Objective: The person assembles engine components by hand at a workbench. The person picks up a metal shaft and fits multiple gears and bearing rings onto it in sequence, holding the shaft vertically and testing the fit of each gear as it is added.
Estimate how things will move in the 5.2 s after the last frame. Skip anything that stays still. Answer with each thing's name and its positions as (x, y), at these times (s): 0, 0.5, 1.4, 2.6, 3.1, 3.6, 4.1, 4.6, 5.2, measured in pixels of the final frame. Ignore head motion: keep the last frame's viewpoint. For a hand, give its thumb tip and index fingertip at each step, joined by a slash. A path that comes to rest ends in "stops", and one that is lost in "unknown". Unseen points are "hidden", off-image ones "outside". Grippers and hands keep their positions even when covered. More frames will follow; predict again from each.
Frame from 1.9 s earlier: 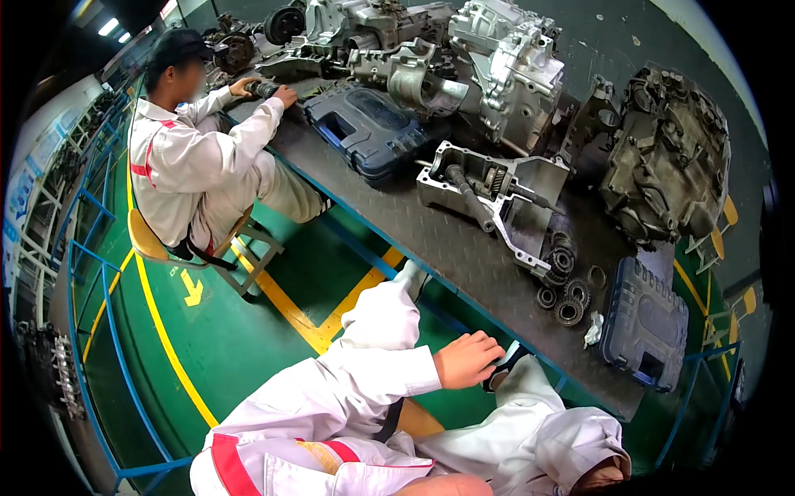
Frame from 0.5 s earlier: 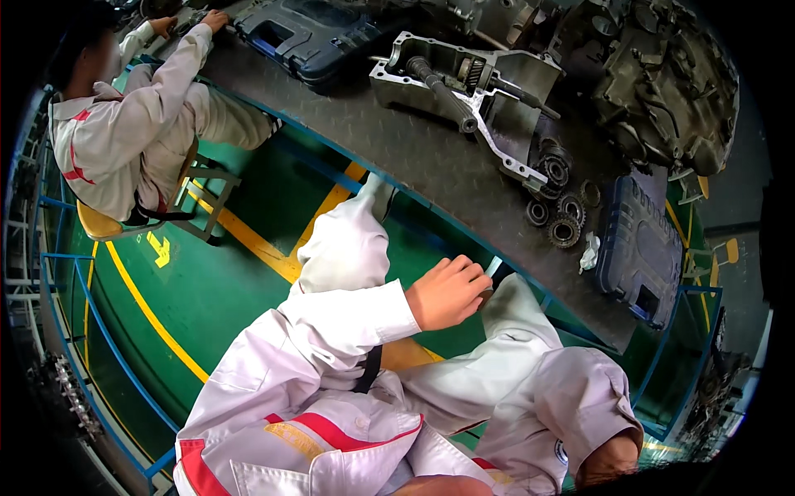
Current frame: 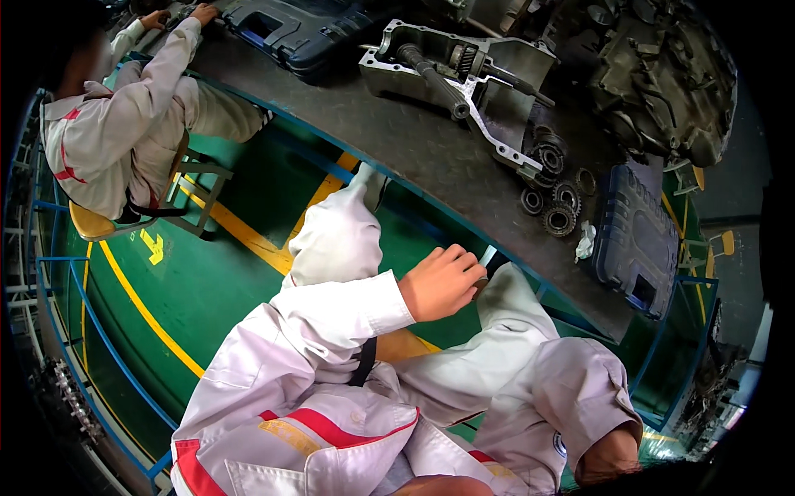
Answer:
left hand: (468, 291)/(478, 274) (468, 291)/(478, 275) (468, 291)/(477, 276) (468, 289)/(477, 273) (467, 289)/(475, 273) (467, 289)/(476, 273) (468, 289)/(481, 275) (462, 311)/(476, 306) (461, 311)/(475, 303)

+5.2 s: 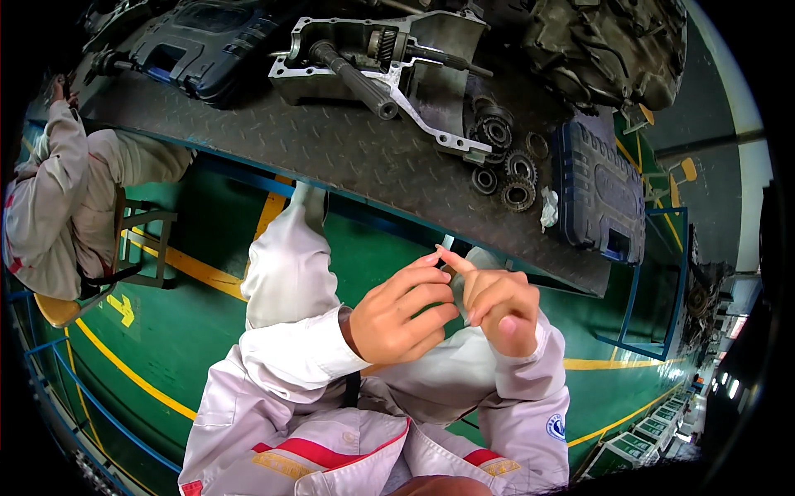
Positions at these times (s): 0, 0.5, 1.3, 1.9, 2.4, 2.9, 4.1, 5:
left hand: (435, 318)/(448, 309) (427, 315)/(442, 313) (426, 308)/(439, 306) (427, 284)/(428, 270) (378, 240)/(374, 268) (412, 267)/(418, 248) (398, 262)/(452, 241) (341, 89)/(356, 59)
right hand: (508, 323)/(475, 319) (462, 340)/(450, 324) (505, 331)/(472, 325) (553, 298)/(517, 312) (486, 282)/(471, 290) (426, 273)/(447, 231) (434, 269)/(437, 238) (485, 281)/(487, 264)

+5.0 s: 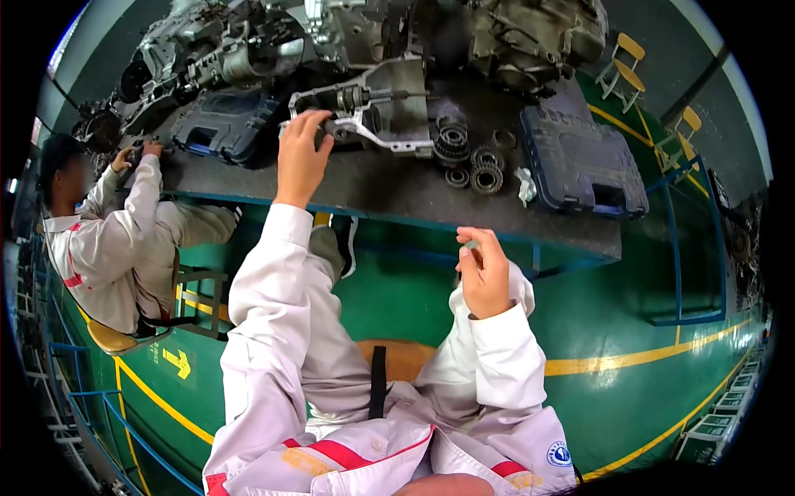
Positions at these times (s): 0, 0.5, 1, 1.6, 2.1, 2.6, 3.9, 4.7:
long splined steel shaft: (330, 128) (257, 103) (260, 154) (428, 147) (447, 125) (427, 129) (363, 127) (339, 120)
left hand: (325, 137)/(326, 113) (274, 103)/(271, 104) (217, 179)/(227, 174) (372, 169)/(390, 165) (353, 147)/(368, 144) (413, 159)/(409, 142) (375, 150)/(366, 135) (355, 140)/(347, 133)
right hand: (465, 248)/(462, 233) (468, 248)/(470, 230) (424, 252)/(422, 238) (436, 151)/(432, 130) (442, 137)/(452, 125) (420, 150)/(430, 138) (480, 201)/(485, 161) (488, 205)/(500, 173)

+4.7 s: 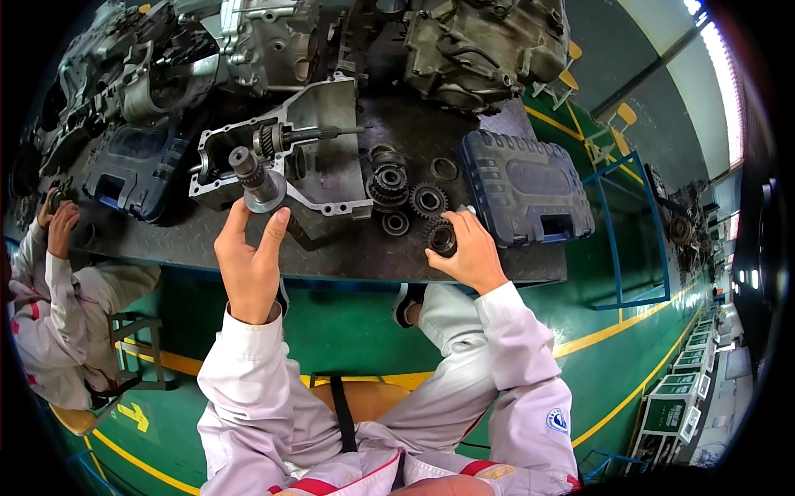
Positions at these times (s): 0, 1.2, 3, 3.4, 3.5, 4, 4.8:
long splined steel shaft: (262, 190) (283, 200) (253, 201) (254, 200) (256, 199) stops
dark splined gear hub: (390, 179) (390, 179) (417, 163) (424, 159) stops
left hand: (283, 208)/(272, 195) (297, 218)/(284, 203) (276, 218)/(268, 199) stops
right hand: (433, 250)/(446, 216) (404, 161)/(412, 155) (402, 176)/(420, 151) (417, 169)/(433, 147) (416, 169)/(432, 146) (375, 194)/(389, 181) (377, 206)/(385, 169)

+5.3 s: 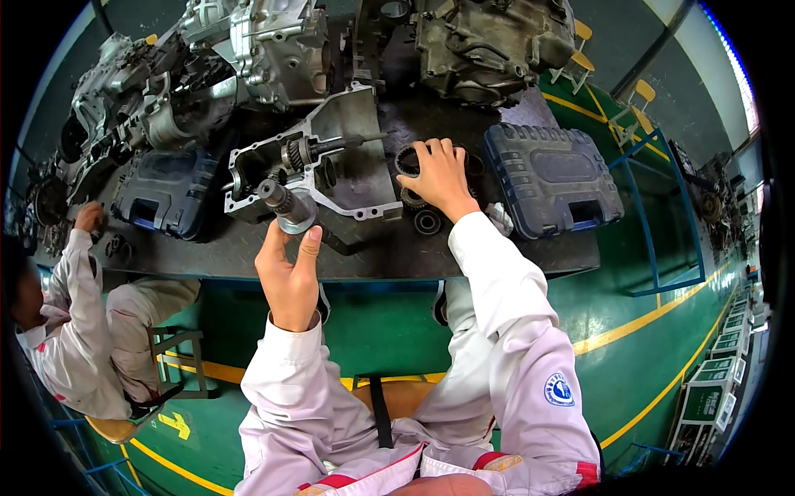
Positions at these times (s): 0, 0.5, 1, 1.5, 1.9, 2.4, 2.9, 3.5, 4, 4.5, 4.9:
long splined steel shaft: (293, 211) (296, 212) (302, 210) (324, 207) (343, 201) (346, 184) (348, 181) (332, 178) (327, 180) (321, 180) (307, 193)
large helical steel gear: (415, 198) (415, 198) (417, 194) (420, 163) (245, 212) (276, 234) (314, 202) (323, 201) (321, 202) (319, 201) (307, 210)
left hand: (316, 230)/(305, 209) (316, 231)/(307, 211) (320, 229)/(311, 210) (338, 229)/(327, 215) (352, 222)/(333, 202) (351, 217)/(335, 203) (353, 218)/(337, 206) (345, 218)/(330, 208) (345, 218)/(328, 206) (342, 218)/(325, 204) (333, 224)/(319, 212)
right hand: (404, 177)/(419, 147) (414, 178)/(421, 150) (407, 210)/(420, 185) (420, 178)/(430, 152) (332, 193)/(319, 126) (333, 223)/(320, 156) (518, 483)/(464, 412) outside outside outside (407, 295)/(415, 282)

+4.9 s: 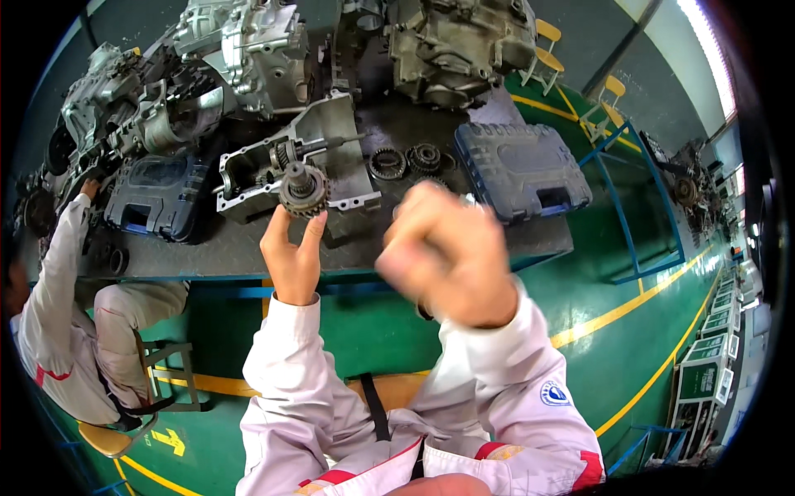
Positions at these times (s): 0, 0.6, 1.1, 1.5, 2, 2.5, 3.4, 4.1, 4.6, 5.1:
long splined steel shaft: (299, 184) (304, 182) (334, 184) (346, 184) (364, 165) (345, 160) (282, 166) (271, 172) (279, 175) (272, 174)
dark splined gear hub: (425, 156) (429, 156) (448, 107) (371, 160) (364, 164) (344, 162) (284, 168) (265, 177) (272, 181) (265, 180)
wide toothed ring gear: (388, 162) (388, 162) (388, 162) (388, 162) (388, 162) (388, 162) (388, 162) (384, 164) (394, 187) (396, 189)
large helical steel gear: (303, 191) (307, 190) (335, 188) (346, 187) (354, 181) (339, 175) (288, 180) (278, 184) stops
left hand: (323, 211)/(310, 201) (322, 212)/(310, 197) (341, 216)/(327, 201) (350, 217)/(333, 198) (353, 212)/(335, 195) (343, 205)/(324, 196) (311, 201)/(302, 193) (303, 207)/(295, 190) stops
right hand: (395, 248)/(401, 241) (420, 162)/(440, 145) (465, 87)/(430, 110) (335, 183)/(358, 144) (333, 193)/(350, 147) (319, 200)/(329, 147) (438, 156)/(439, 149) (374, 183)/(377, 152) (390, 195)/(391, 171) (443, 188)/(453, 183)

